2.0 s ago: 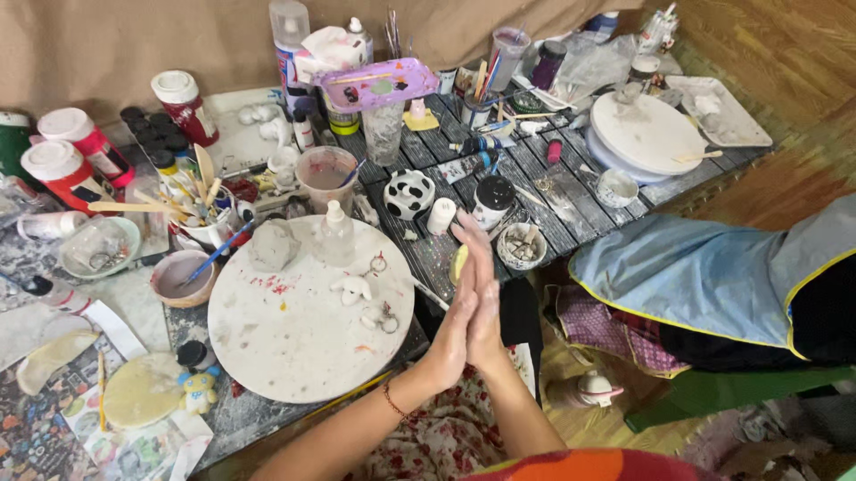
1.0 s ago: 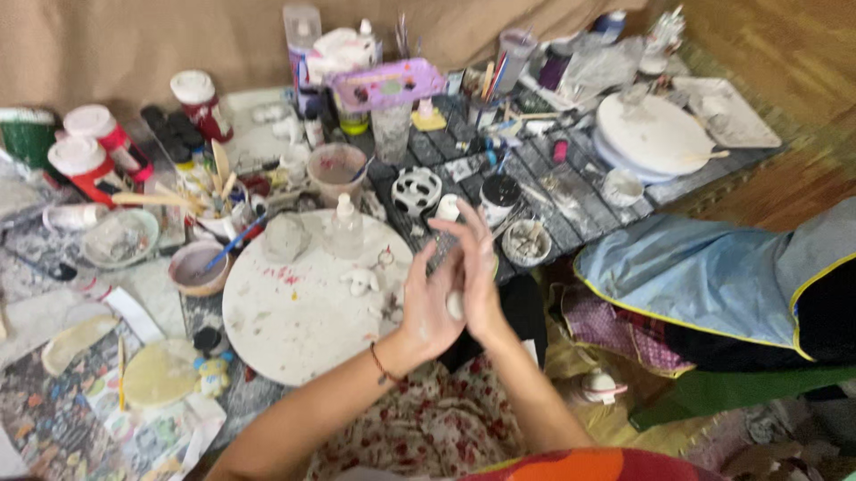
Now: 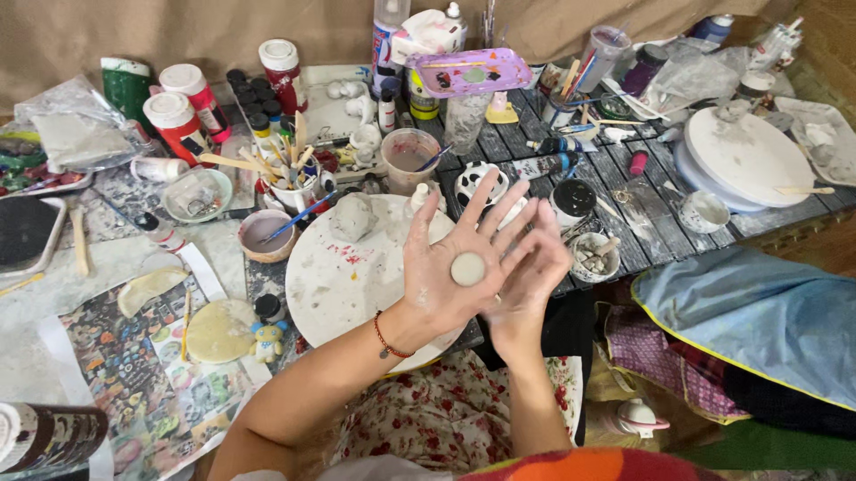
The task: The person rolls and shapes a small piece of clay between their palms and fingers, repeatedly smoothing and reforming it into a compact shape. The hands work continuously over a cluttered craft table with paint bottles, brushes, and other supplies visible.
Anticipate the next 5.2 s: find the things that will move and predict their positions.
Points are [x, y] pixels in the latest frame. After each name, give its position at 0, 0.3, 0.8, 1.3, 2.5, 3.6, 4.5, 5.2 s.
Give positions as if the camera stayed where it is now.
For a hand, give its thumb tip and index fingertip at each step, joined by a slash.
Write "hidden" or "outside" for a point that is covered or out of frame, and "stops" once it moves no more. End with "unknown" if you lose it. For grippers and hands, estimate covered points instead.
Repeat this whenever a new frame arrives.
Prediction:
small round piece of gray clay: [467, 269] [470, 266] hidden hidden hidden hidden [440, 279] [513, 270]
left hand: [429, 188]/[500, 167] [448, 192]/[504, 165] [424, 207]/[507, 180] [426, 179]/[502, 168] [384, 171]/[466, 145] [394, 182]/[474, 151] [382, 166]/[475, 143] [522, 287]/[530, 278]
right hand: [497, 272]/[532, 231] [488, 249]/[538, 179] [427, 242]/[423, 189] [413, 244]/[445, 241] [439, 251]/[451, 219] [399, 221]/[392, 189] [430, 305]/[437, 253] [500, 276]/[519, 249]

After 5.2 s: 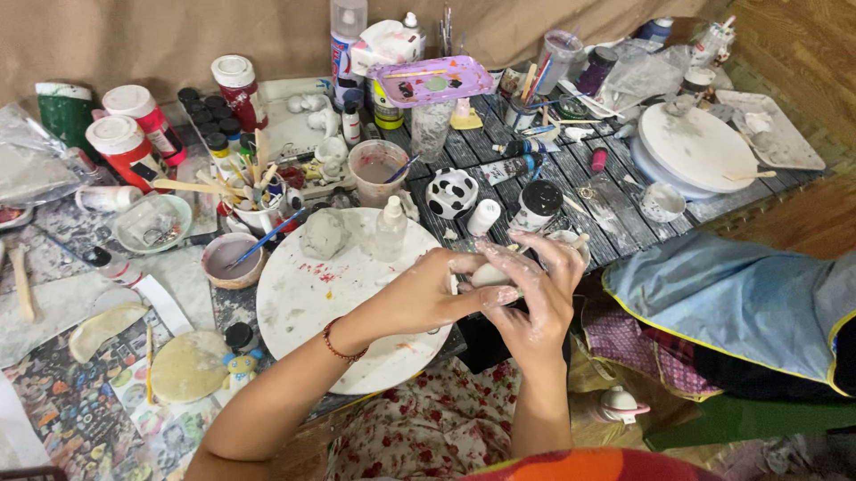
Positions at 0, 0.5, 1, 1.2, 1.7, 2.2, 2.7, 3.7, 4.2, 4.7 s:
left hand: [500, 292]/[507, 282] [485, 283]/[476, 287] [481, 279]/[485, 270] [487, 280]/[497, 266] [484, 286]/[489, 275] [490, 293]/[493, 277] [482, 288]/[485, 277] [497, 306]/[494, 288] [486, 280]/[485, 274] [492, 296]/[488, 289]

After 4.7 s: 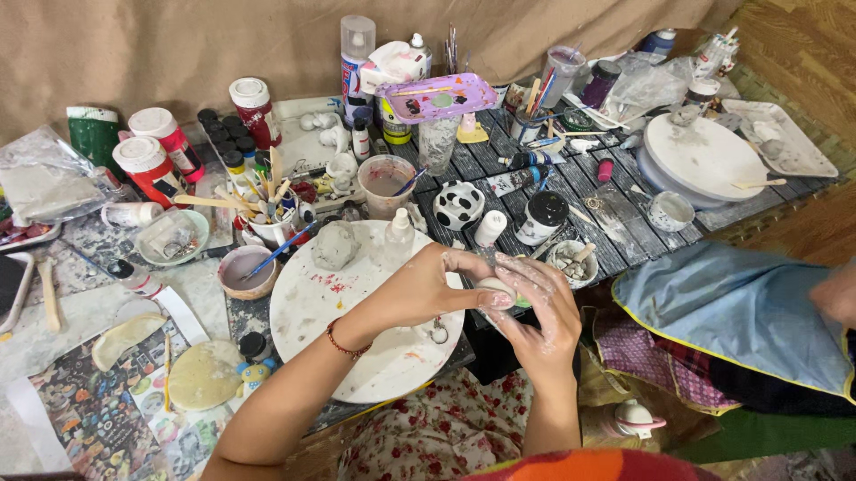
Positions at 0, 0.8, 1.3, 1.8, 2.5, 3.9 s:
small round piece of gray clay: [496, 290] [420, 222] [350, 312] [349, 332] [393, 303] [417, 332]
dark blue paintbrush: [409, 183] [409, 183] [409, 183] [409, 183] [402, 174] [444, 169]
left hand: [499, 305]/[495, 298] [426, 234]/[417, 208] [359, 313]/[349, 306] [358, 334]/[345, 326] [404, 308]/[397, 297] [426, 343]/[425, 322]
right hand: [486, 300]/[505, 271] [468, 287]/[483, 248] [395, 280]/[387, 255] [305, 235]/[306, 220] [418, 152]/[418, 148] [503, 145]/[508, 153]

